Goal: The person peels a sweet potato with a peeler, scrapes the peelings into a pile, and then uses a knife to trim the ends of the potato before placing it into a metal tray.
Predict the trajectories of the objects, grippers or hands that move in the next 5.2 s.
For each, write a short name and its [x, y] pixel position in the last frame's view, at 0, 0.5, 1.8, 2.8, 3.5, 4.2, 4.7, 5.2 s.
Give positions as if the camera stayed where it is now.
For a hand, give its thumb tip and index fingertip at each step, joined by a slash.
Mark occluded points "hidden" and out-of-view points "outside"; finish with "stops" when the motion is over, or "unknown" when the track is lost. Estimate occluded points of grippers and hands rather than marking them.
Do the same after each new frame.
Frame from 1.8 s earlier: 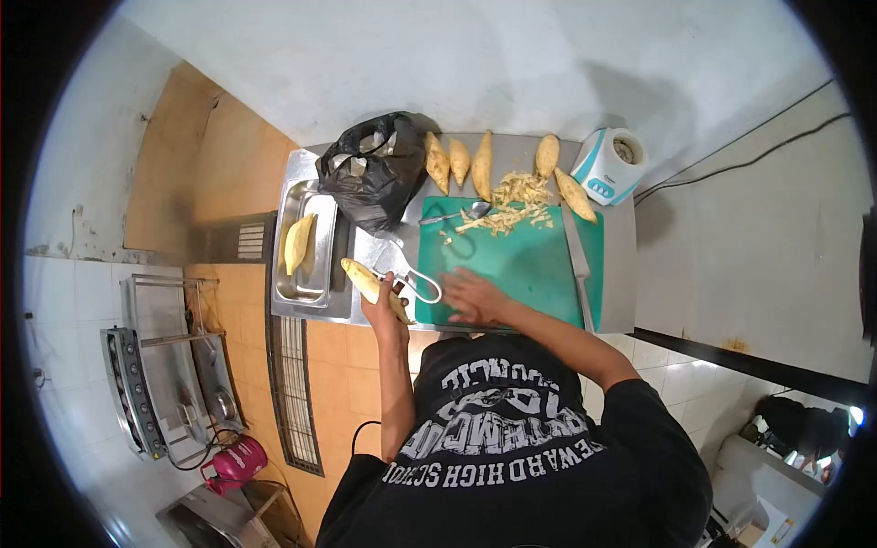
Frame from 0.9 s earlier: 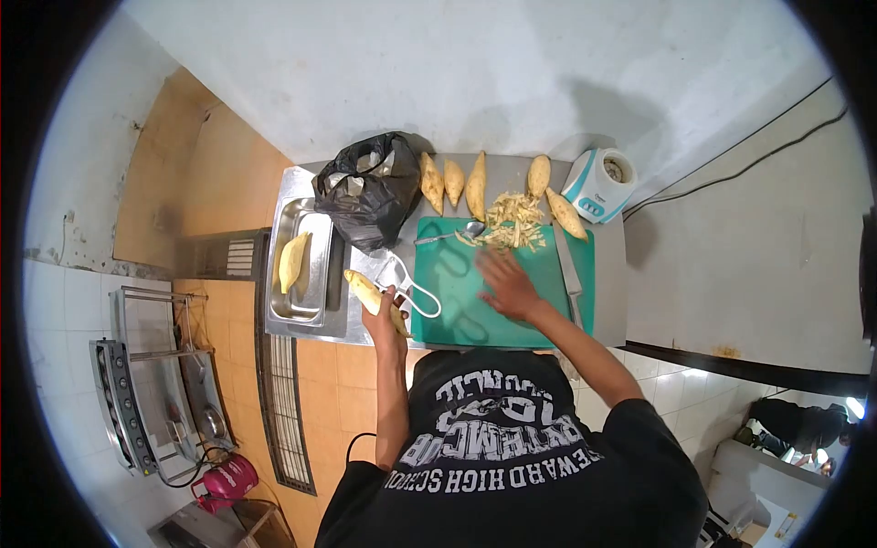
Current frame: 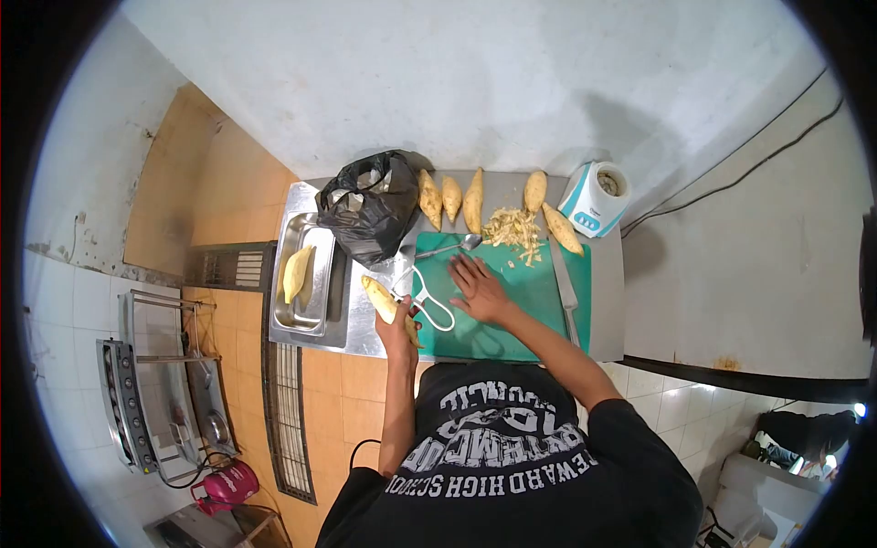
long partly peeled sweet potato: [389, 310] [385, 308] [481, 277] [463, 253] [453, 262] [451, 262] [435, 253] [447, 259]
white Y-shaped peeler: [425, 297] [418, 294] [501, 266] [483, 261] [485, 263] [474, 285] [494, 289] [477, 286]
left hand: [407, 296]/[396, 294] [402, 293]/[391, 290] [477, 269]/[490, 260] [458, 263]/[456, 239] [437, 253]/[457, 244] [435, 254]/[451, 243] [409, 240]/[430, 231] [422, 250]/[441, 239]
right hand: [451, 297]/[452, 263] [500, 339]/[479, 318] [500, 269]/[501, 243] [484, 277]/[479, 250] [492, 276]/[487, 249] [479, 296]/[473, 268] [498, 305]/[492, 278] [481, 303]/[475, 275]

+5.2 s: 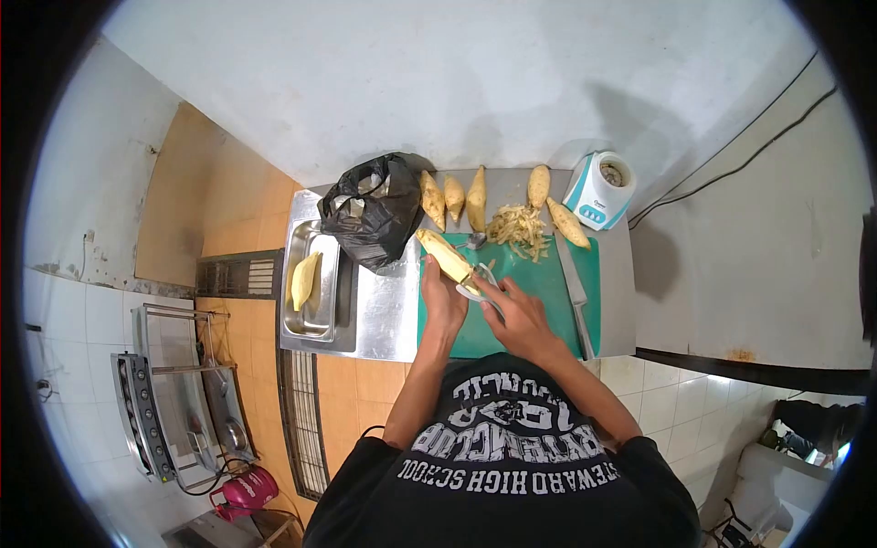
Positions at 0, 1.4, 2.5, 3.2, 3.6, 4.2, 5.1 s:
white Y-shaped peeler: [480, 286] [474, 251] [474, 271] [473, 270] [481, 286] [474, 265] [480, 272]
left hand: [424, 253]/[443, 240] [452, 245]/[466, 231] [441, 247]/[457, 237] [442, 243]/[454, 228] [428, 238]/[444, 229] [438, 245]/[458, 233] [442, 242]/[452, 225]
right hand: [485, 304]/[477, 275] [481, 264]/[473, 236] [482, 284]/[473, 257] [481, 282]/[472, 254] [491, 300]/[482, 274] [484, 282]/[474, 253] [488, 286]/[477, 258]

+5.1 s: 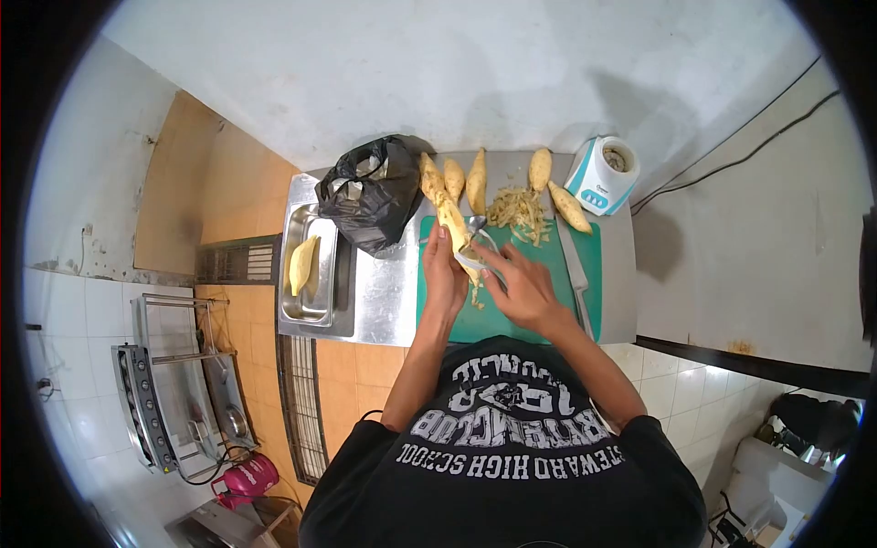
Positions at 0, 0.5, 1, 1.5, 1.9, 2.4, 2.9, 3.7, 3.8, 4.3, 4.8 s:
long partly peeled sweet potato: [456, 236] [445, 234] [428, 238] [436, 232] [434, 236] [433, 234] [416, 232] [433, 232] stops
white Y-shaped peeler: [480, 255] [480, 248] [483, 282] [473, 269] [475, 258] [467, 252] [490, 286] [477, 263] [483, 265] [494, 273] [486, 259]
left hand: [441, 224]/[452, 208] [423, 223]/[442, 210] [399, 229]/[422, 215] [410, 227]/[434, 216] [408, 227]/[428, 209] [413, 225]/[436, 207] [386, 222]/[409, 201] [406, 224]/[428, 209] [403, 223]/[427, 210] [399, 223]/[422, 214] [401, 226]/[418, 217]
right hand: [488, 270]/[477, 240] [491, 265]/[481, 235] [495, 295]/[483, 267] [482, 284]/[469, 255] [486, 276]/[475, 245] [478, 272]/[465, 241] [498, 300]/[483, 275] [489, 280]/[475, 250] [490, 281]/[477, 253] [500, 287]/[488, 262] [496, 278]/[483, 252]

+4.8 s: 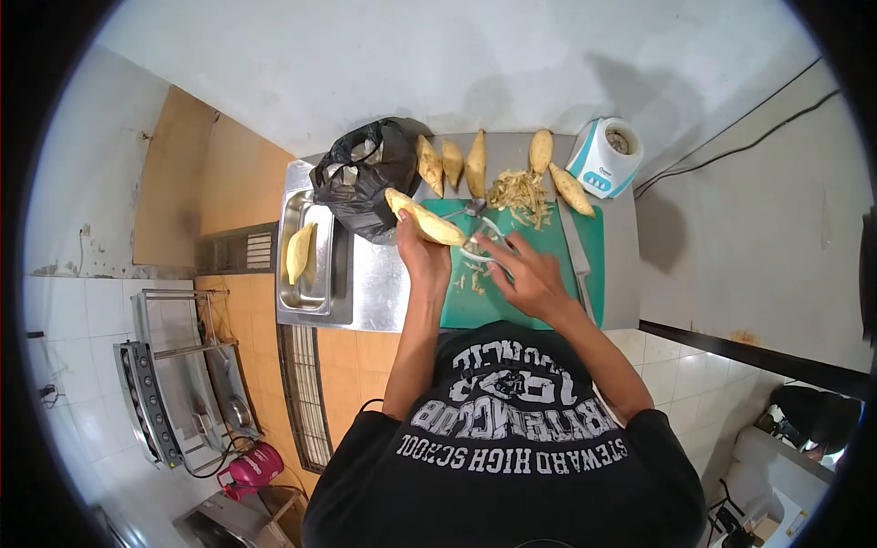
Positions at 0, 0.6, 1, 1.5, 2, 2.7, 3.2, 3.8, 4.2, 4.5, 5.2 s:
long partly peeled sweet potato: [426, 222] [407, 226] [427, 239] [433, 231] [410, 234] [421, 237] stops
white Y-shaped peeler: [485, 244] [502, 252] [530, 261] [480, 260] [492, 275] [477, 251] [485, 251] [475, 252] [478, 251] [479, 254] [473, 249]
left hand: [397, 211]/[415, 202] [376, 214]/[393, 201] [395, 222]/[413, 210] [407, 213]/[425, 198] [377, 213]/[394, 197] [400, 214]/[408, 216] [386, 217]/[394, 219] [389, 217]/[405, 224] [388, 215]/[406, 222] [391, 217]/[409, 223] [383, 218]/[401, 220]
right hand: [496, 264]/[482, 237] [510, 268]/[500, 241] [534, 261]/[537, 254] [489, 275]/[477, 249] [497, 290]/[482, 268] [483, 272]/[471, 244] [490, 270]/[474, 247] [483, 272]/[466, 248] [487, 271]/[468, 246] [489, 273]/[469, 251] [481, 267]/[462, 246]

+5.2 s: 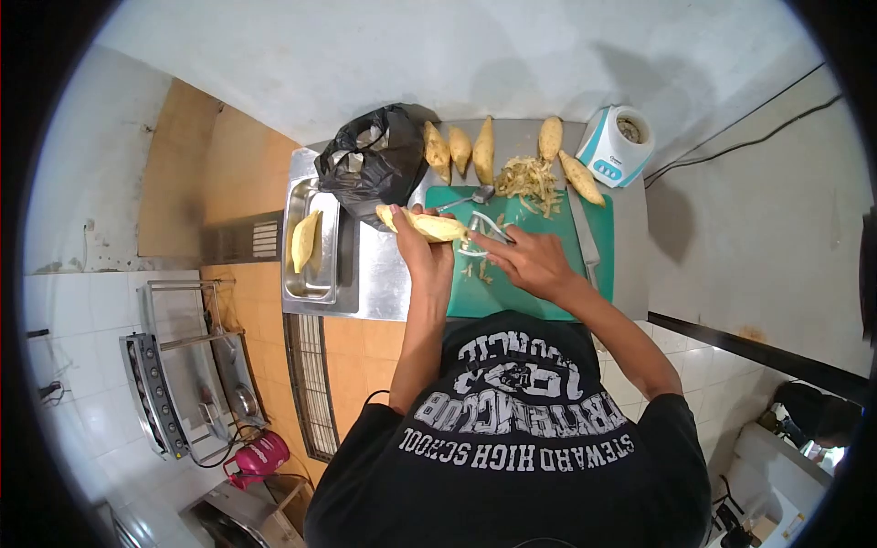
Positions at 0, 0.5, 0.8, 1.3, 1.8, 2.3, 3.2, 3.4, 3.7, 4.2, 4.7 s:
long partly peeled sweet potato: [423, 225] [413, 230] [404, 229] [412, 231] [404, 230] [409, 234] [406, 229] [401, 228] [402, 228] [419, 221] [424, 212]
white Y-shaped peeler: [481, 237] [473, 246] [475, 250] [471, 252] [473, 247] [480, 245] [477, 240] [495, 243] [484, 255] [479, 225] [469, 238]
left hand: [389, 205]/[408, 207] [369, 210]/[399, 199] [360, 212]/[391, 198] [369, 213]/[401, 207] [356, 213]/[393, 207] [361, 220]/[395, 213] [357, 216]/[397, 207] [345, 222]/[390, 208] [347, 222]/[388, 204] [376, 207]/[402, 190] [398, 204]/[409, 188]

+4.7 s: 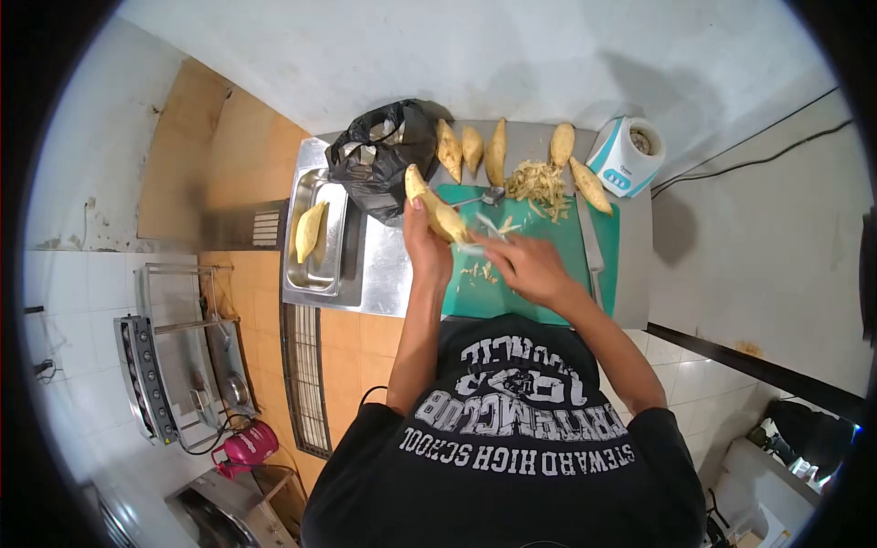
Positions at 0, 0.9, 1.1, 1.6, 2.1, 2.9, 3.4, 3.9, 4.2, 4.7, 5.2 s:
long partly peeled sweet potato: [437, 210] [475, 233] [477, 247] [479, 249] [479, 242] [468, 226] [477, 232] [484, 227] [480, 210] [502, 201] [520, 226]
white Y-shaped peeler: [481, 238] [530, 214] [509, 223] [531, 229] [512, 233] [556, 195] [541, 206] [547, 191] [551, 179] [545, 197] [568, 166]
left hand: [411, 199]/[423, 184] [471, 229]/[478, 211] [494, 259]/[485, 225] [476, 268]/[469, 245] [486, 265]/[479, 237] [467, 264]/[459, 234] [483, 252]/[475, 215] [482, 248]/[472, 210] [487, 232]/[468, 195] [515, 234]/[492, 188] [517, 249]/[504, 206]
right hand: [493, 248]/[476, 227] [539, 228]/[529, 202] [520, 236]/[507, 212] [537, 248]/[516, 233] [524, 248]/[500, 230] [564, 210]/[544, 195] [550, 224]/[527, 208] [556, 213]/[533, 195] [558, 199]/[550, 170] [546, 214]/[548, 187] [560, 176]/[569, 149]

